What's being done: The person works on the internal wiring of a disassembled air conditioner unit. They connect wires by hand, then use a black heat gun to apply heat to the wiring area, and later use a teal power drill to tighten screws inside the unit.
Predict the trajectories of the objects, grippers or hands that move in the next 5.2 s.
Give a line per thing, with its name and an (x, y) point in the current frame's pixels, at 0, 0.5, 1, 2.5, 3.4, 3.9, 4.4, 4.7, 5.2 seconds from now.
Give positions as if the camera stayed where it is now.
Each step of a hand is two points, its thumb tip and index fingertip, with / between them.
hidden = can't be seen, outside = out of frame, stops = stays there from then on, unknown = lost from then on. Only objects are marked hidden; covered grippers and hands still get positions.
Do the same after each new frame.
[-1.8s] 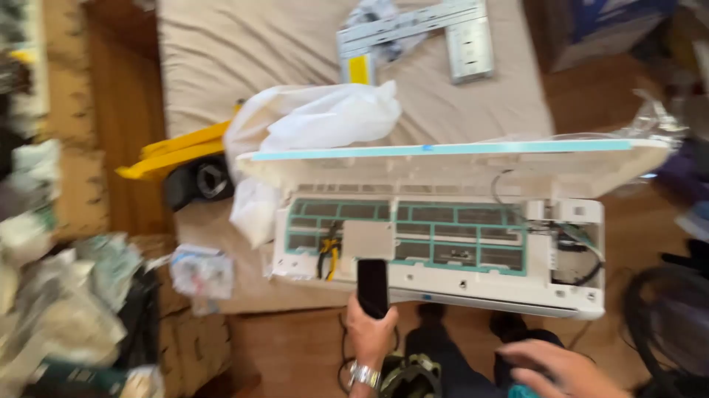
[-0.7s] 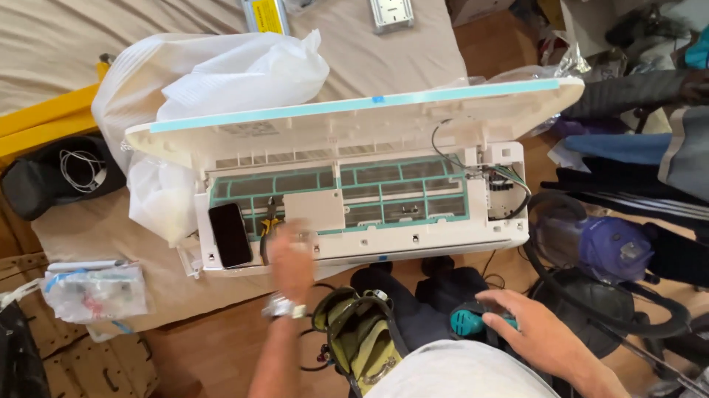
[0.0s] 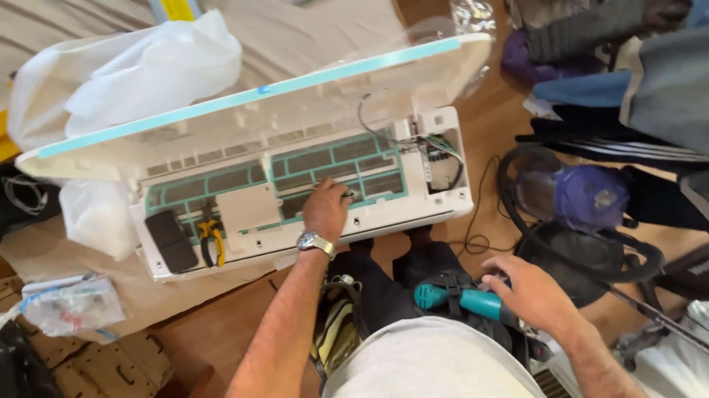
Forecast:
black cable with colored wire ends: (451, 155) (451, 155) (451, 155) (457, 157) (464, 175) (468, 171) (477, 167) (474, 166) (469, 168)
left hand: (349, 198)/(347, 191) (351, 198)/(348, 192) (386, 239)/(385, 227) (476, 171)/(481, 172) (461, 175)/(458, 172) (463, 172)/(454, 167) (472, 168)/(463, 166) (463, 166)/(458, 163) (453, 163)/(452, 163)
right hand: (486, 278)/(484, 270) (469, 287)/(468, 269) (550, 288)/(541, 283) (542, 220)/(530, 211) (454, 182)/(458, 177) (461, 175)/(462, 169) (469, 175)/(474, 173) (468, 171)/(471, 170) (466, 171)/(468, 171)

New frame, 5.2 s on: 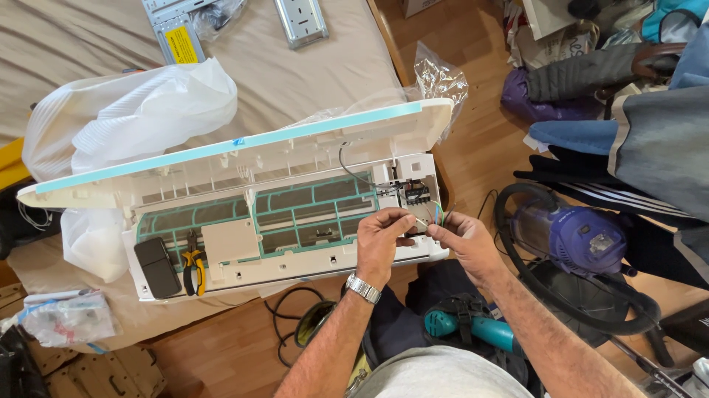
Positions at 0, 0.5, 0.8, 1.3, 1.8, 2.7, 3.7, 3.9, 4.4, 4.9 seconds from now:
black cable with colored wire ends: (435, 219) (427, 233) (429, 233) (429, 232) (429, 229) (430, 229) (424, 228) (425, 222) (428, 216) (434, 221)
left hand: (414, 217)/(413, 217) (411, 240)/(412, 239) (411, 243)/(415, 239) (399, 226)/(417, 256) (411, 233)/(413, 245) (418, 255)/(407, 230) (402, 217)/(401, 226) (403, 208)/(404, 218) (413, 209)/(416, 219) (415, 207)/(423, 221)
right hand: (425, 226)/(429, 225) (411, 243)/(417, 237) (414, 239)/(417, 238) (416, 235)/(416, 234) (415, 233)/(417, 235) (415, 230)/(418, 232) (424, 230)/(424, 227) (426, 225)/(424, 219) (424, 224)/(428, 216) (430, 234)/(431, 231)

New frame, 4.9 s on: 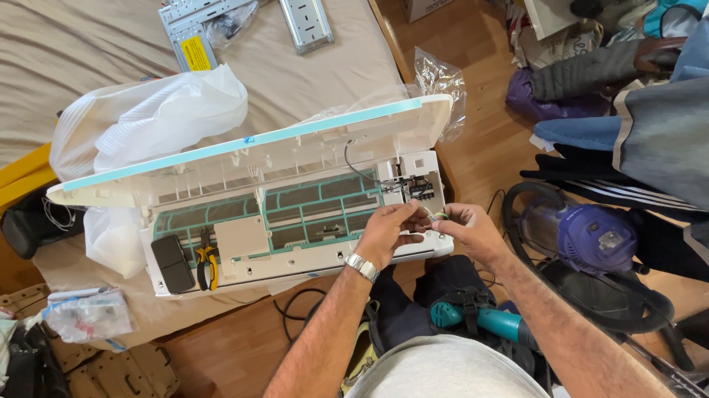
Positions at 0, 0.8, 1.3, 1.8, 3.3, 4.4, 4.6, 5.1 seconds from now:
black cable with colored wire ends: (436, 216) (441, 218) (438, 217) (440, 205) (439, 196) (431, 207) stops
left hand: (417, 202)/(425, 215) (426, 234)/(421, 224) (412, 224)/(413, 223) (458, 229)/(446, 197) (451, 221)/(443, 214) (431, 217)/(430, 212) (420, 215)/(424, 207) (429, 207)/(424, 207)
right hand: (432, 228)/(434, 225) (426, 226)/(434, 219) (423, 223)/(435, 217) (446, 205)/(437, 198) (437, 206)/(444, 200) (439, 221)/(440, 216) (435, 219)/(438, 217) (425, 220)/(427, 212)

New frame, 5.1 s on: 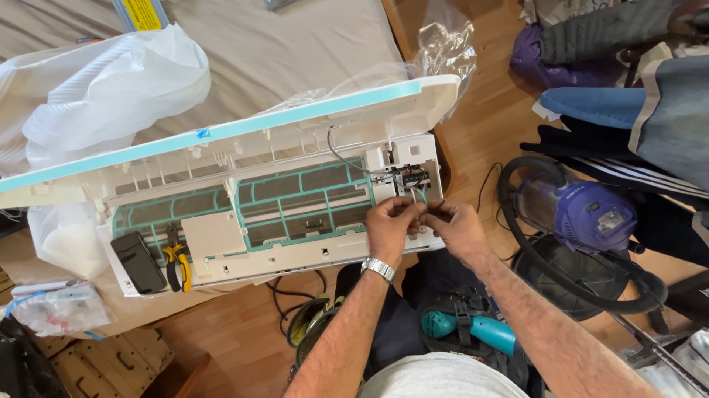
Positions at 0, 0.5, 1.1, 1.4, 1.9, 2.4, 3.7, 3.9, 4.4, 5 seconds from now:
left hand: (422, 206)/(416, 204) (415, 211)/(416, 205) (409, 185)/(406, 185) (404, 186)/(402, 188) (408, 170)/(396, 166) (400, 184)/(398, 188) (414, 209)/(412, 196) (414, 211)/(410, 205) (407, 218)/(412, 218) (407, 218)/(415, 221)
right hand: (417, 219)/(419, 209) (417, 221)/(425, 213) (412, 211)/(422, 208) (417, 209)/(426, 214) (424, 207)/(424, 205) (426, 212)/(424, 217) (458, 226)/(468, 212) (496, 328)/(497, 325) (523, 383)/(527, 383) (637, 383)/(610, 355)

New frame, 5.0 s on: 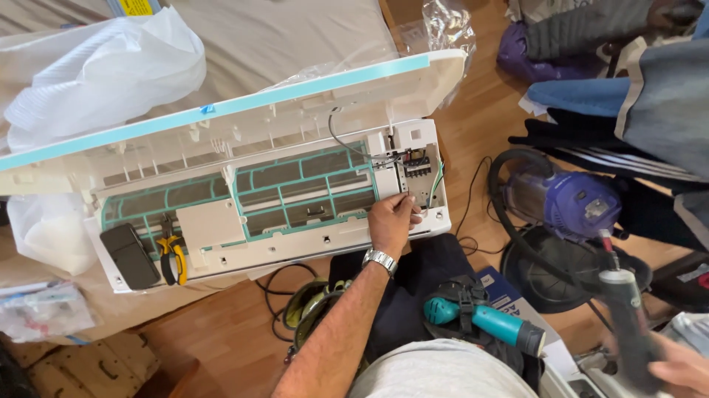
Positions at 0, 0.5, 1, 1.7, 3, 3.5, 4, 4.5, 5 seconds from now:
black cable with colored wire ends: (434, 188) (433, 185) (434, 180) (433, 186) (428, 188) (424, 192) (437, 183) (429, 190) (422, 196)
black cordless screwdriver: (627, 323) (515, 206) (450, 199) (470, 183) (436, 178) (426, 179) (418, 179) (416, 180) (422, 176)
left hand: (412, 196)/(419, 200) (413, 192)/(421, 198) (421, 196)/(427, 192) (420, 195)/(412, 189) (413, 190)/(411, 193) (405, 192)/(409, 199) (414, 191)/(416, 194) (407, 193)/(411, 199) (397, 198)/(406, 208)
right hand: (639, 352)/(610, 328) (521, 232)/(502, 212) (447, 211)/(440, 192) (480, 190)/(463, 173) (438, 181)/(436, 170) (424, 186)/(425, 167) (415, 184)/(416, 167) (412, 182)/(415, 170) (422, 177)/(424, 166)

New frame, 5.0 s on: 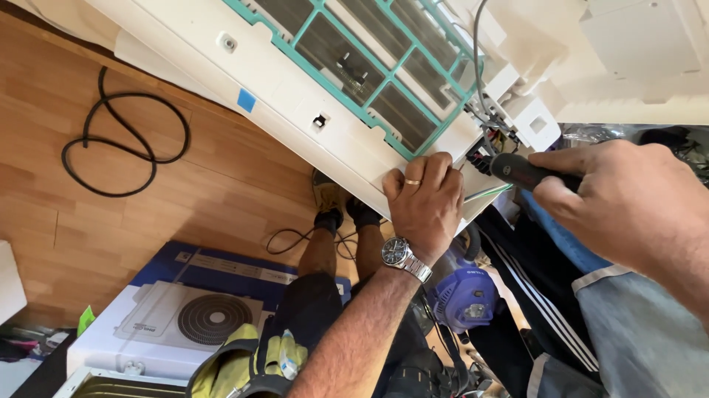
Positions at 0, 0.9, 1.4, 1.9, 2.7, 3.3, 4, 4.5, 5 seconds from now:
black cable with colored wire ends: (483, 193) (484, 195) (491, 193) (494, 191) (498, 192) stops
black cordless screwdriver: (532, 175) (536, 171) (538, 169) (546, 168) (549, 176) (523, 170) (526, 163) (525, 165) (533, 170)
left hand: (448, 166)/(449, 187) (447, 168)/(451, 186) (451, 166)/(453, 184) (459, 167)/(453, 182) (474, 154)/(465, 177) (471, 160)/(466, 174) stops
right hand: (549, 178)/(537, 165) (556, 164)/(539, 158) (562, 167)/(538, 162) (565, 162)/(544, 158) (561, 181)/(543, 149) (536, 188)/(521, 163) (536, 181)/(527, 143) (531, 187)/(520, 152) (539, 196)/(532, 150)

